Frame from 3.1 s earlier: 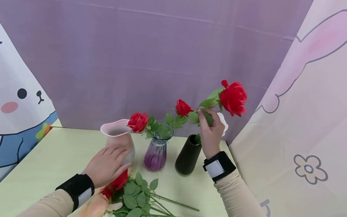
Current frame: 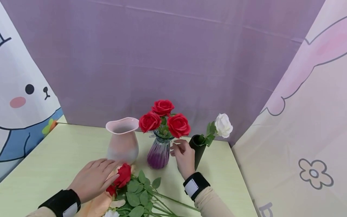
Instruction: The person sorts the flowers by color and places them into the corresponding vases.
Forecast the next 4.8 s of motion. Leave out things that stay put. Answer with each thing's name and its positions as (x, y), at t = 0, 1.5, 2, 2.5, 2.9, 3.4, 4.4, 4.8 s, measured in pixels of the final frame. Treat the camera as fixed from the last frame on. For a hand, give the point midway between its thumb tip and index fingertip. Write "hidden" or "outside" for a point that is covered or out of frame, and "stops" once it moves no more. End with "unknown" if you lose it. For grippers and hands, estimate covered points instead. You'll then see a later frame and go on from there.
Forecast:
red rose: (123, 175) (123, 175) (123, 175) (123, 175) (122, 176) (122, 174) (129, 154) (132, 150)
left hand: (117, 168) (113, 183) (112, 185) (113, 186) stops
right hand: (174, 144) (151, 180) unknown

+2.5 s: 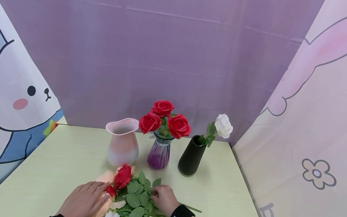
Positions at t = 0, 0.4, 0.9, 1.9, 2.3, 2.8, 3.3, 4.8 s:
red rose: (123, 176) (122, 177) (122, 175) (129, 156) (131, 151) (130, 153) (132, 149) hidden
left hand: (113, 187) (113, 188) (113, 188) (114, 188) (114, 189) (114, 189) (114, 186) (119, 177)
right hand: (151, 190) (150, 190) (151, 186) (156, 175) (157, 172) (158, 168) (158, 164) unknown

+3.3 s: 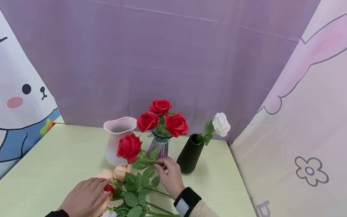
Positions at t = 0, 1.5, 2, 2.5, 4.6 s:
red rose: (130, 148) hidden (210, 105) (201, 111) (174, 128)
left hand: (112, 184) (117, 176) (118, 175) (118, 176) (119, 178)

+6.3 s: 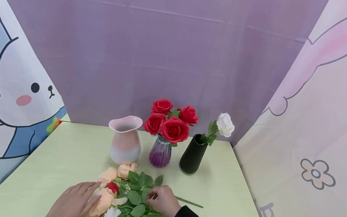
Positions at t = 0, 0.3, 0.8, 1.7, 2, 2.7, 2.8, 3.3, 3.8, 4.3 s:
peach rose: (103, 200) (103, 200) (104, 198) (103, 190) (102, 178) (119, 132) (119, 129) (140, 111) (173, 84) (211, 83)
left hand: (105, 186) (106, 188) (106, 189) (101, 178) (97, 177) (98, 171) (98, 170) (100, 163) (104, 158) (107, 158)
right hand: (147, 194) (144, 204) (144, 204) (146, 193) (146, 186) (148, 160) (148, 157) (148, 141) (154, 124) (166, 113)

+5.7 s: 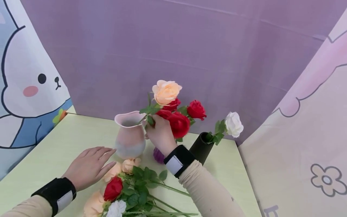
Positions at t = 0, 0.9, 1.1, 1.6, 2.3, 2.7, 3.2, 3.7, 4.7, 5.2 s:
peach rose: (166, 92) (151, 94) stops
right hand: (146, 121) (146, 130) (146, 138) (146, 158) (145, 179) (145, 188) (143, 196) (140, 204) (136, 216) (140, 210)

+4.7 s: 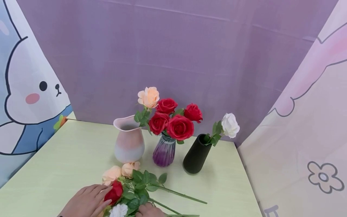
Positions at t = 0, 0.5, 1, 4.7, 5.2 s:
white rose sprig: (118, 211) (122, 211) (128, 203) (222, 144) (227, 148)
left hand: (115, 191) (113, 190) (115, 183) (130, 179) (123, 177)
right hand: outside (140, 211) (148, 198) (211, 141) (208, 144)

